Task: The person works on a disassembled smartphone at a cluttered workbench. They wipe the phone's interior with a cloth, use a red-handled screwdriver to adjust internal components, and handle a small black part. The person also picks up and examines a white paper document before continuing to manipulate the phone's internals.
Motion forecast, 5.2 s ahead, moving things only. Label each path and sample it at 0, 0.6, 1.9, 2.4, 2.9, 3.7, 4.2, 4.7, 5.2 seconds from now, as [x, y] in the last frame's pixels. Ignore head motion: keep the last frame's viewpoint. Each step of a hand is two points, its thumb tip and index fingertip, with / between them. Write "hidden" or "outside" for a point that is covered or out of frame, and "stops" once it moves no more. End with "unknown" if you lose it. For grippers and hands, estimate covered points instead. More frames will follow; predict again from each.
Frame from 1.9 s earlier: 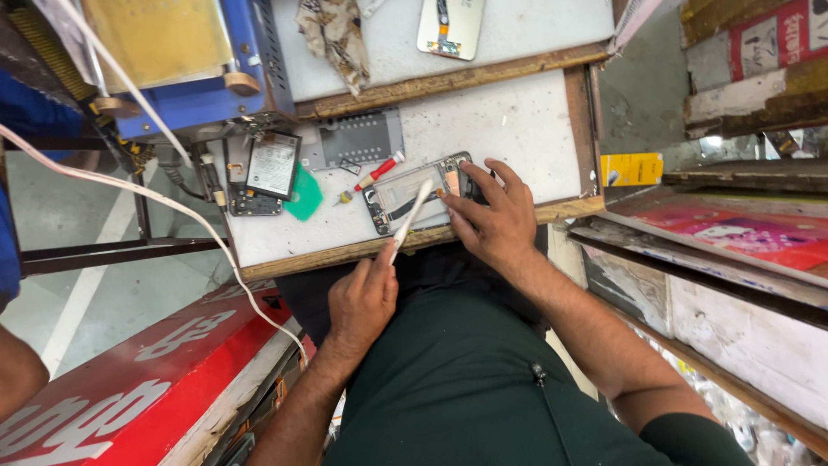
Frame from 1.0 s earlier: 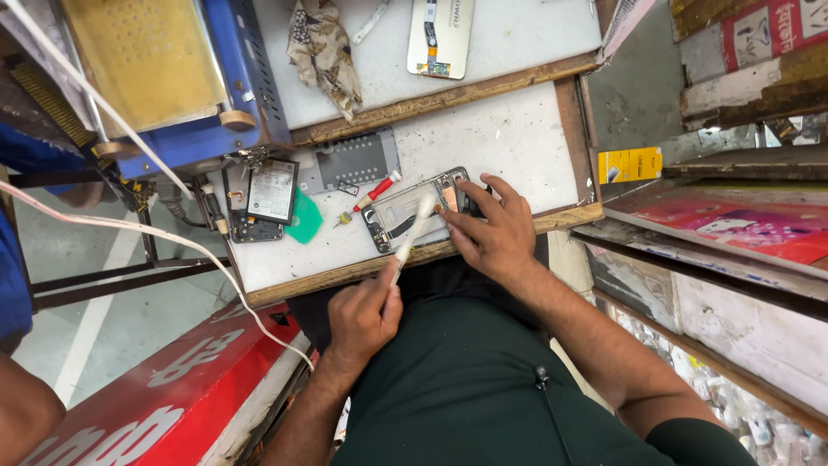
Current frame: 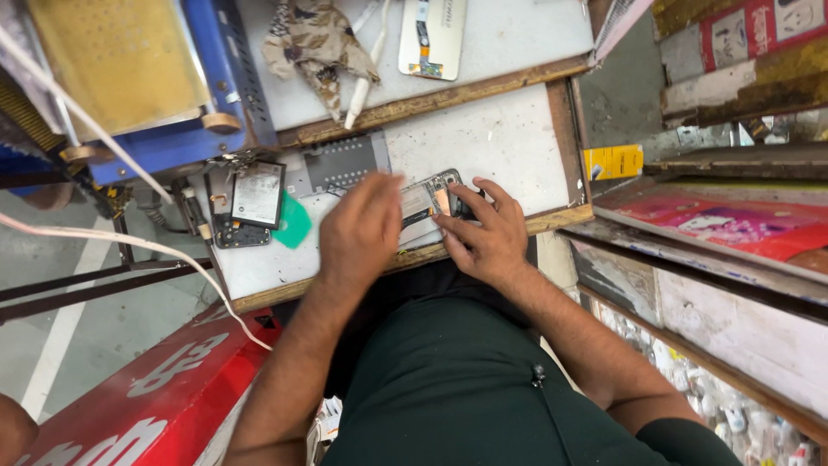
disassembled smartphone body: [417, 207] [410, 203] [407, 205] [406, 201] [405, 203] [408, 210] [411, 211] [417, 204] [481, 200]
patterned beige cloth: [317, 47] [317, 47] [317, 47] [317, 47] [317, 47] [318, 15] [314, 41] stops
left hand: [395, 198]/[396, 174] [420, 229]/[425, 210] [422, 233]/[428, 211] [417, 228]/[431, 209] [422, 229]/[431, 214] [359, 54]/[350, 22] [388, 260]/[390, 204] [407, 247]/[398, 189] [477, 274]/[464, 218]
right hand: [449, 230]/[439, 219] [463, 220]/[450, 207] [455, 219]/[444, 207] [455, 220]/[445, 209] [456, 221]/[444, 209] [464, 210]/[466, 183] [474, 209]/[479, 168] [468, 208]/[472, 189] [495, 149]/[485, 143]

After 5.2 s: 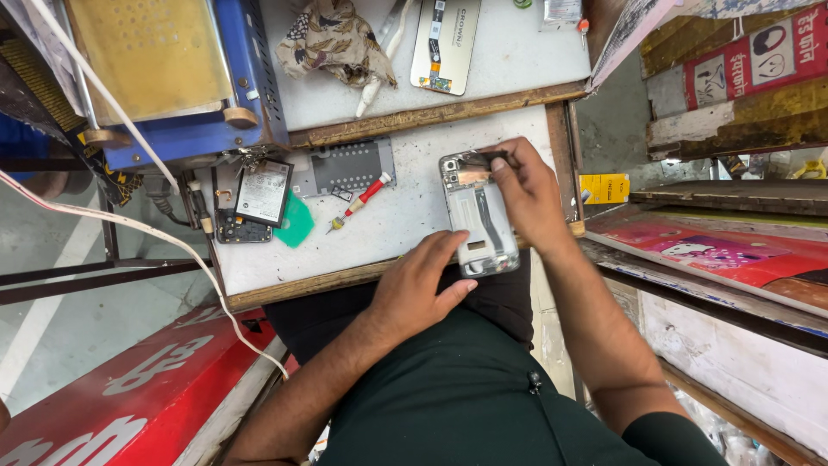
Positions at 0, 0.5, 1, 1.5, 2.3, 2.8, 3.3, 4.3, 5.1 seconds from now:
disassembled smartphone body: [480, 214] [472, 207] [456, 209] [457, 202] [456, 205] [456, 203] [448, 207] stops
red-handled screwdriver: [362, 199] [362, 199] [365, 190] [326, 233] [397, 217] [343, 212] [316, 246] stops
small flat metal blade: hidden hidden hidden hidden hidden hidden hidden [209, 177] [376, 234]
left hand: [472, 285]/[462, 230] [370, 234]/[363, 214] [377, 212]/[362, 188] [353, 228]/[339, 214] [408, 217]/[401, 203] [352, 225]/[339, 204] [284, 222]/[270, 206] [211, 190]/[201, 180] [382, 237]/[376, 215]
right hand: [495, 165]/[486, 159] [446, 195]/[440, 200] [452, 218]/[448, 205] [447, 242]/[441, 209] [440, 244]/[435, 212] [440, 241]/[436, 203] [428, 242]/[431, 212] stops

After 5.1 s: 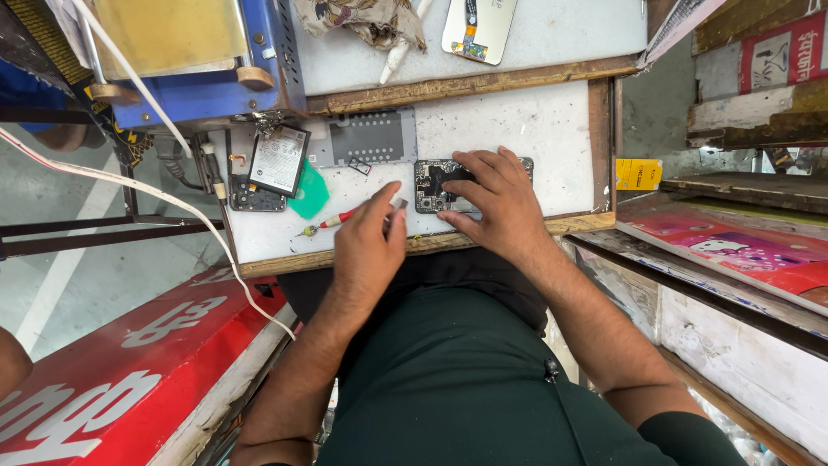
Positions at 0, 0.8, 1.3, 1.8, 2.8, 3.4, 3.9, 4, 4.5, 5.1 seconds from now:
disassembled smartphone body: [468, 185] [467, 188] [467, 189] [465, 190] [523, 146] [472, 154] [469, 155] [470, 154] [474, 152] [450, 188]
red-handled screwdriver: [335, 220] [335, 220] [335, 220] [335, 220] [335, 220] [335, 220] [354, 206] [368, 161] [392, 15] [392, 15]
small flat metal blade: [396, 207] [405, 183] [412, 184] [402, 182] [393, 194] hidden hidden hidden hidden hidden
left hand: [401, 211]/[397, 187] [411, 180]/[407, 162] [413, 182]/[409, 167] [407, 178]/[403, 161] [393, 199]/[394, 177] [253, 129]/[225, 123] [356, 217]/[346, 201] [373, 181]/[359, 166] [464, 215]/[453, 146] [424, 225]/[422, 178]
right hand: [443, 220]/[449, 189] [437, 224]/[446, 192] [435, 224]/[446, 194] [435, 224]/[443, 192] [512, 151]/[528, 107] [517, 144]/[500, 136] [531, 137]/[504, 133] [534, 135]/[505, 132] [529, 138]/[502, 130] [492, 194]/[495, 163]

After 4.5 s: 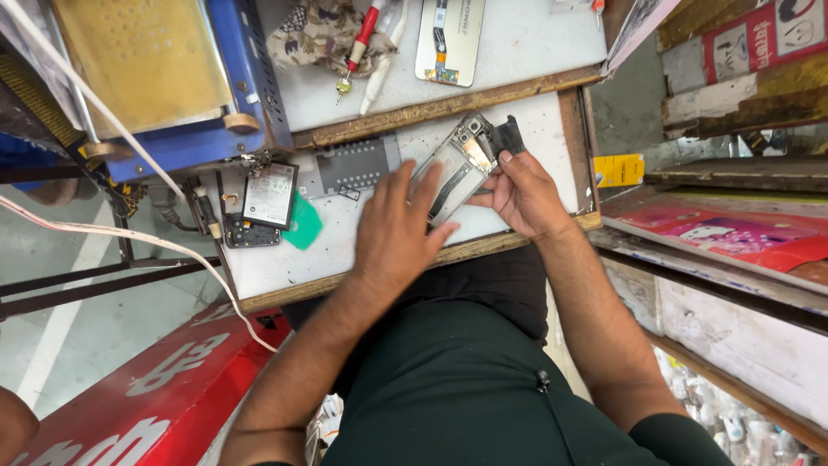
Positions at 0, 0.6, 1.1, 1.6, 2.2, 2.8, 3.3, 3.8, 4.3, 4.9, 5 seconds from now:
disassembled smartphone body: [455, 168] [436, 205] [435, 209] [431, 208] [432, 206] [427, 204] [433, 201] [436, 204] stops
left hand: [452, 230]/[434, 166] [415, 244]/[407, 199] [381, 127]/[363, 106] [342, 87]/[336, 64] [253, 200]/[239, 189] [234, 162]/[218, 173] [431, 195]/[430, 176] [436, 196]/[435, 180] stops
right hand: [506, 151]/[480, 145] [477, 207]/[476, 177] [470, 233]/[466, 178] [464, 235]/[467, 180] [467, 234]/[467, 179] [462, 231]/[461, 175] stops

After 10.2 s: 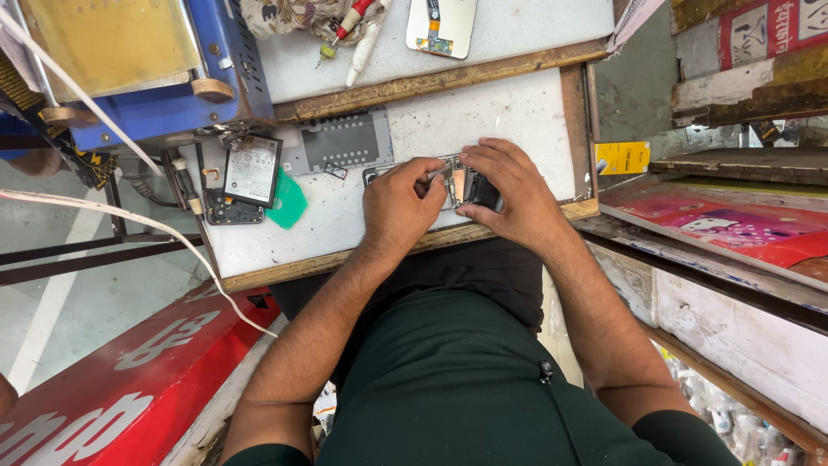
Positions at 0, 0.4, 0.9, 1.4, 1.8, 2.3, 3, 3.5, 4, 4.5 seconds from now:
disassembled smartphone body: [433, 186] [435, 187] [435, 187] [436, 186] [439, 178] [438, 166] [445, 174] [432, 179] [427, 179] [425, 176]
small flat metal blade: [437, 172] [437, 171] [437, 174] [435, 177] [441, 168] [439, 149] [455, 160] hidden hidden hidden
left hand: [441, 179]/[440, 167] [442, 178]/[440, 166] [441, 180]/[441, 166] [445, 181]/[442, 172] [450, 173]/[445, 168] [454, 155]/[446, 146] [455, 170]/[455, 149] [448, 183]/[452, 172] stops
right hand: [457, 219]/[461, 158] [458, 219]/[463, 158] [459, 218]/[463, 158] [460, 216]/[464, 156] [465, 208]/[469, 147] [463, 195]/[467, 133] [484, 187]/[484, 146] [485, 190]/[479, 166] stops

